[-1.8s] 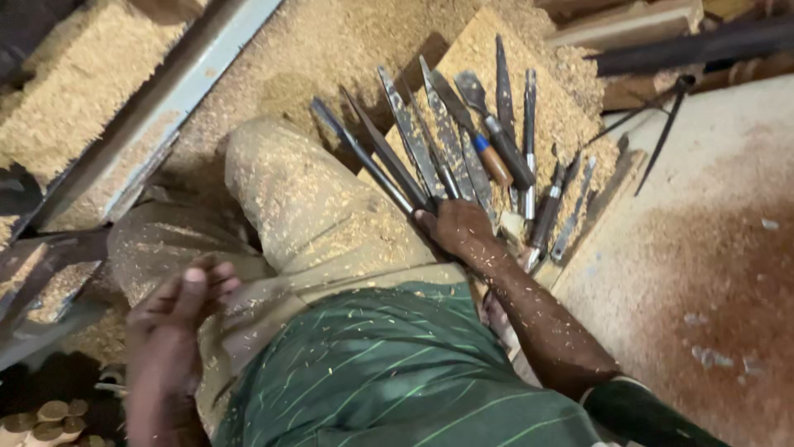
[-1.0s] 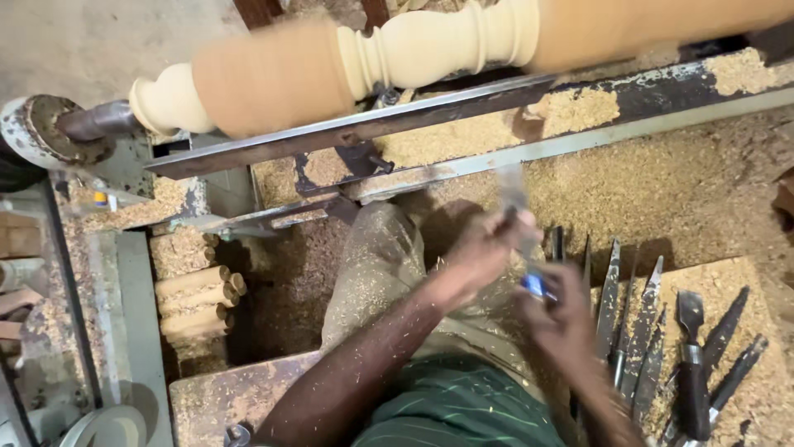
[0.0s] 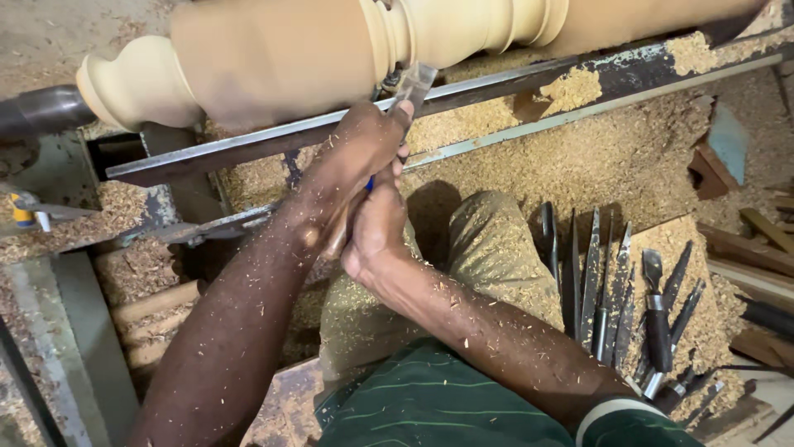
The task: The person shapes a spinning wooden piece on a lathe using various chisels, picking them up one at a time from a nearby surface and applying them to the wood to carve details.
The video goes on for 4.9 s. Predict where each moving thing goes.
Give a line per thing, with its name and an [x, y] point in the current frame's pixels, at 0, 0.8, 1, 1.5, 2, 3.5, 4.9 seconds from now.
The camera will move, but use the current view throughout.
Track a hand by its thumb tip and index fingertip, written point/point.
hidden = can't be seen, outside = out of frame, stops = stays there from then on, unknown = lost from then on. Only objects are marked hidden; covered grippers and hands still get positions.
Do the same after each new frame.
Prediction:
flat chisel with wooden handle and blue collar: [382, 159] [379, 149] [375, 145] [382, 136] [388, 125] [465, 29] [393, 95]
left hand: [409, 105]/[397, 140] [408, 95]/[389, 118] [408, 93]/[396, 132] [411, 83]/[400, 123] [409, 68]/[406, 106] [406, 14]/[415, 44] [369, 26]/[368, 58]
right hand: [391, 159]/[352, 162] [379, 148]/[343, 147] [377, 153]/[345, 148] [386, 133]/[349, 156] [398, 115]/[374, 146] [491, 61]/[469, 28] [412, 99]/[384, 124]

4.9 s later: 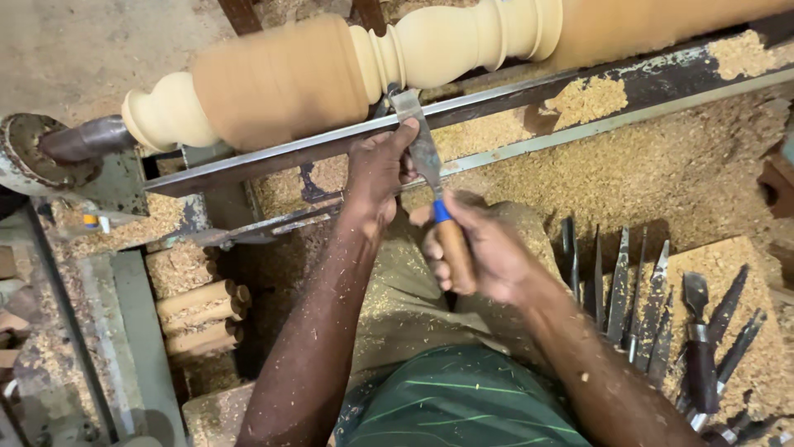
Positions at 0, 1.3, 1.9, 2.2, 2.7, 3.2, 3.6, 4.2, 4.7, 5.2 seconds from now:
flat chisel with wooden handle and blue collar: [435, 190] [447, 187] [483, 131] [486, 127] [485, 122] [477, 135] [466, 145] [460, 155] [471, 153] [571, 256]
left hand: [415, 121]/[413, 147] [413, 136]/[426, 148] [427, 103]/[437, 128] [430, 102]/[443, 126] [431, 100]/[444, 120] [425, 104]/[435, 124] [419, 106]/[427, 126] [419, 108]/[424, 133] [415, 118]/[428, 142] [444, 245]/[447, 247]
right hand: [454, 194]/[426, 214] [451, 216]/[447, 171] [494, 151]/[481, 122] [497, 146]/[479, 117] [499, 145]/[474, 112] [494, 160]/[480, 130] [477, 168]/[463, 133] [467, 178]/[459, 140] [485, 174]/[469, 144] [567, 282]/[577, 248]

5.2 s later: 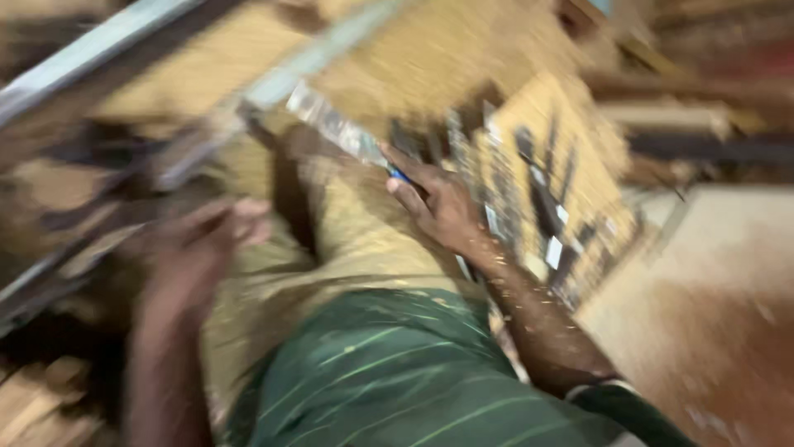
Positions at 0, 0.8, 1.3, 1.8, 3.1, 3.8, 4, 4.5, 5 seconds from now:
flat chisel with wooden handle and blue collar: [382, 161] [524, 198] stops
long flat steel turning chisel: [468, 180] [468, 180] [492, 192] [514, 107] [296, 117] [296, 111] [287, 139] [269, 186] [248, 222]
left hand: [245, 207]/[259, 205] [287, 273]/[294, 275] [286, 287]/[294, 285] [422, 176]/[403, 130] [89, 10]/[154, 39] [81, 2]/[140, 48] [68, 15]/[126, 57] [58, 31]/[117, 72] [57, 43]/[107, 77]
right hand: [394, 188]/[388, 149] [502, 191]/[504, 183] [469, 170]/[484, 154] [637, 112]/[619, 111] [358, 160]/[323, 103] [359, 145]/[313, 92] [342, 176]/[306, 117] [308, 233]/[287, 163] [273, 281]/[260, 201]

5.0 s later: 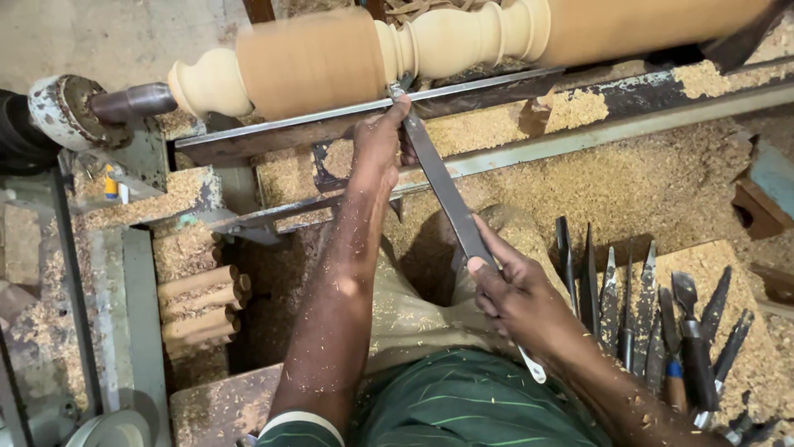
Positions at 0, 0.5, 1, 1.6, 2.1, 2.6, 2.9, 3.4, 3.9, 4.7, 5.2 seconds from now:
long flat steel turning chisel: [463, 226] [433, 234] [487, 213] [532, 165] [543, 117] [534, 189] [528, 204] [532, 186] [530, 186] [548, 178] [552, 176]
left hand: [406, 99]/[414, 123] [398, 98]/[403, 118] [412, 92]/[419, 118] [425, 85]/[434, 109] [439, 75]/[451, 103] [439, 100]/[466, 104] [428, 88]/[445, 92] [417, 77]/[427, 81] [418, 75]/[427, 79] [421, 72]/[430, 77] [422, 74]/[433, 77]
right hand: [467, 268]/[476, 216] [433, 282]/[450, 227] [500, 251]/[501, 202] [559, 192]/[552, 164] [590, 144]/[574, 123] [585, 244]/[562, 198] [551, 256]/[534, 191] [551, 236]/[532, 172] [544, 238]/[525, 174] [564, 221]/[538, 165] [577, 219]/[547, 165]

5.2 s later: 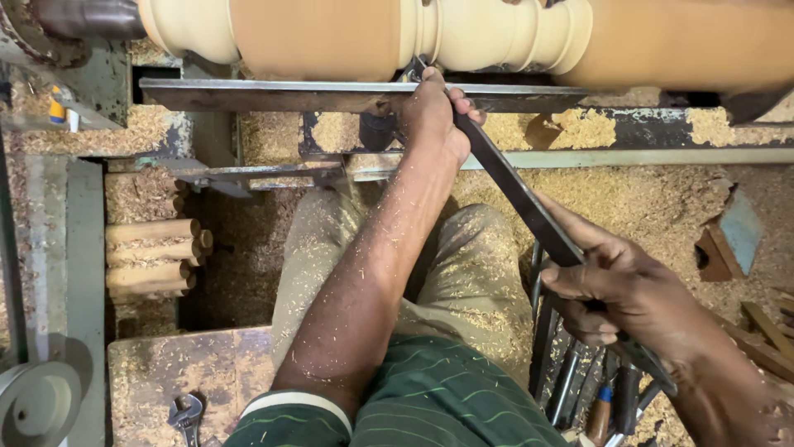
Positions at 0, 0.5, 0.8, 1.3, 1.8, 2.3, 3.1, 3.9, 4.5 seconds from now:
long flat steel turning chisel: [540, 221] [506, 246] [404, 250] [346, 230] [354, 228] [360, 231] [491, 235] [506, 234] [507, 236]
left hand: [431, 70]/[443, 77] [451, 91]/[461, 108] [430, 98]/[437, 119] [407, 95]/[408, 125] [409, 93]/[410, 125] [409, 91]/[414, 125] [447, 107]/[460, 122] [449, 90]/[453, 114] [445, 83]/[445, 104]
right hand: [554, 281]/[537, 213] [524, 262]/[501, 240] [408, 226]/[391, 243] [347, 204]/[336, 225] [351, 202]/[338, 221] [358, 204]/[343, 221] [489, 280]/[505, 244] [504, 266]/[520, 227] [500, 261]/[517, 224]

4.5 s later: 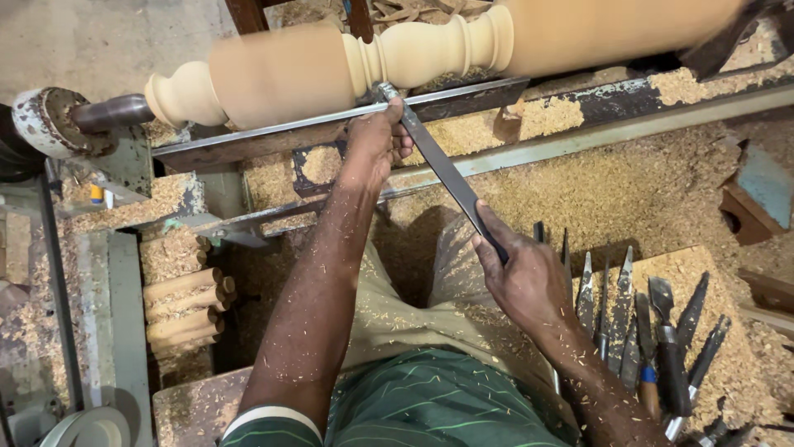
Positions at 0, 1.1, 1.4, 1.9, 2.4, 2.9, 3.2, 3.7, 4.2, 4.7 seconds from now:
flat chisel with wooden handle and blue collar: [646, 358] [646, 358] [646, 358] [646, 358] [646, 358] [646, 358] [646, 358] [646, 358] [638, 352] [580, 254]
long flat steel turning chisel: [484, 221] [506, 186] [525, 153] [548, 126] [634, 291] [614, 315] [631, 316] [639, 345] [617, 320] [617, 320]
left hand: [399, 98]/[404, 116] [404, 92]/[411, 111] [412, 86]/[421, 108] [425, 78]/[440, 105] [431, 78]/[426, 25] [438, 55]/[445, 28] [494, 188]/[495, 183] [485, 284]/[480, 283] [487, 283]/[487, 274] [554, 216]/[549, 210]
right hand: [475, 242]/[485, 205] [512, 213]/[512, 180] [544, 179]/[536, 151] [571, 152]/[559, 128] [642, 323]/[647, 297] [618, 345]/[628, 320] [649, 358]/[646, 339] [644, 376]/[639, 376] [625, 364]/[643, 362] [583, 282]/[587, 260]

